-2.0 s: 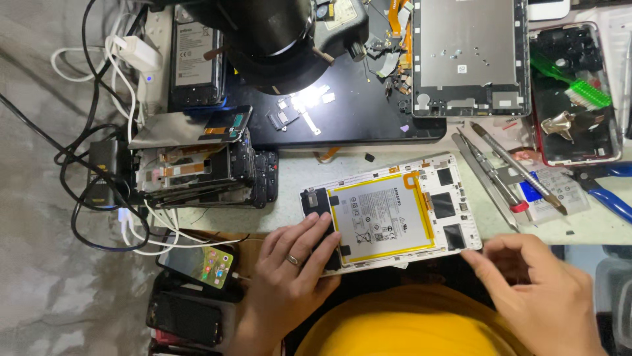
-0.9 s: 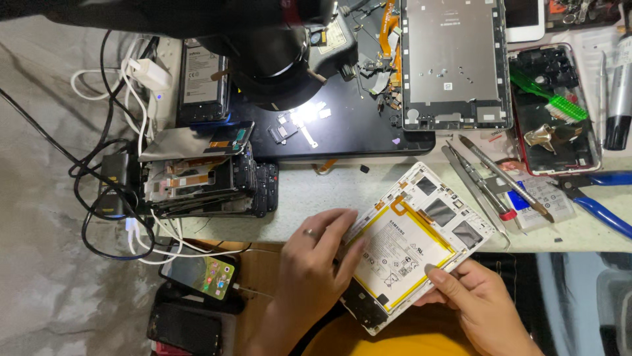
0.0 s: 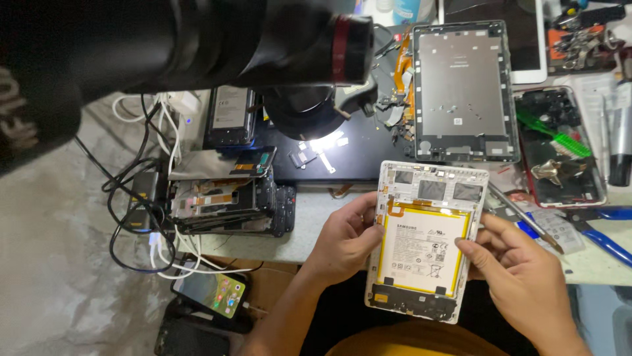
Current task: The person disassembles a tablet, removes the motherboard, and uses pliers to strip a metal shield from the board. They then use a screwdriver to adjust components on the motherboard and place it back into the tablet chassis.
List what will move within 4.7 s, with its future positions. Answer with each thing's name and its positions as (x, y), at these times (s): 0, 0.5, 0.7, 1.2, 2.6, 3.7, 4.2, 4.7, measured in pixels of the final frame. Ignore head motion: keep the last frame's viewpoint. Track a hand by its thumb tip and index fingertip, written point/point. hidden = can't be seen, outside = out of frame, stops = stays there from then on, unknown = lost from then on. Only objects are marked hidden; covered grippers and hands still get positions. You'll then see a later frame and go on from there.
opened white tablet with yellow-edged battery: (426, 240) (422, 235) (421, 233) (421, 232) (416, 216) (373, 256) (376, 235) (381, 231)
left hand: (384, 229)/(397, 201) (387, 226)/(393, 199) (386, 223)/(393, 195) (385, 222)/(390, 190) (380, 211)/(383, 182) (348, 292)/(331, 268) (363, 281)/(374, 291) (424, 283)/(425, 236)
right hand: (466, 246)/(468, 214) (461, 239)/(478, 203) (460, 245)/(482, 209) (459, 256)/(478, 227) (551, 232)/(558, 233) (428, 315)/(437, 241) (539, 240)/(547, 230) (503, 229)/(508, 218)

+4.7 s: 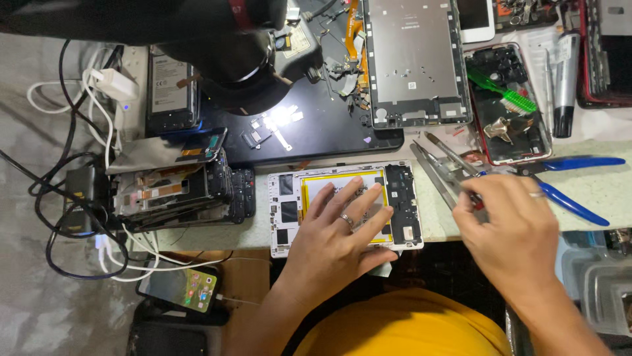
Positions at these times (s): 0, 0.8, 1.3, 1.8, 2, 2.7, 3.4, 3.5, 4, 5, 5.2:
opened white tablet with yellow-edged battery: (345, 210) (334, 224) stops
precision screwdriver with red cap: (452, 179) (432, 165) (389, 159) (379, 163) (377, 159) (363, 174) (376, 175) (378, 176) (387, 177) (425, 182) (423, 189)
left hand: (392, 258)/(389, 211) (399, 276)/(392, 211) (399, 275)/(391, 213) (400, 275)/(389, 213) (398, 275)/(389, 213) (400, 273)/(391, 213) (404, 274)/(395, 213) (408, 276)/(394, 212) (381, 198)/(371, 197) (379, 199)/(369, 183) (379, 195)/(372, 192)
right hand: (465, 195)/(469, 184) (434, 188)/(447, 149) (400, 176)/(410, 141) (398, 184)/(400, 157) (393, 178)/(400, 161) (385, 178)/(386, 167) (391, 181)/(388, 167) (393, 181)/(389, 163) (398, 182)/(397, 168) (431, 191)/(435, 177) (427, 196)/(435, 184)

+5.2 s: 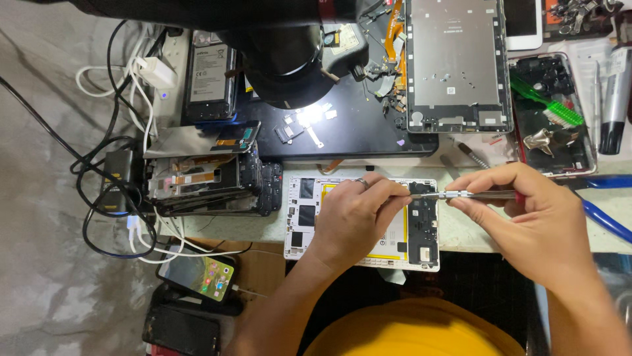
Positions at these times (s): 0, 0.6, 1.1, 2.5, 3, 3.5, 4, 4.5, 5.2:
precision screwdriver with red cap: (468, 196) (462, 200) (472, 195) (439, 184) (433, 188) (444, 187) (452, 189) (475, 195) (471, 198)
right hand: (459, 203)/(470, 192) (451, 206)/(465, 194) (463, 201)/(472, 189) (434, 190)/(427, 171) (438, 195)/(430, 178) (443, 197)/(442, 179) (450, 206)/(445, 180) (470, 206)/(469, 189) (464, 202)/(470, 194)

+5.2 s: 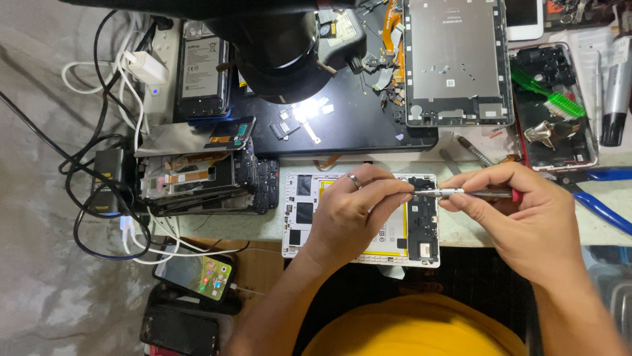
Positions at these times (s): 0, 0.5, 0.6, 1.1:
precision screwdriver with red cap: (468, 194) (484, 216) (479, 219) (441, 221)
right hand: (461, 197)/(467, 190) (483, 220)/(486, 208) (479, 225)/(483, 212) (452, 236)/(456, 221)

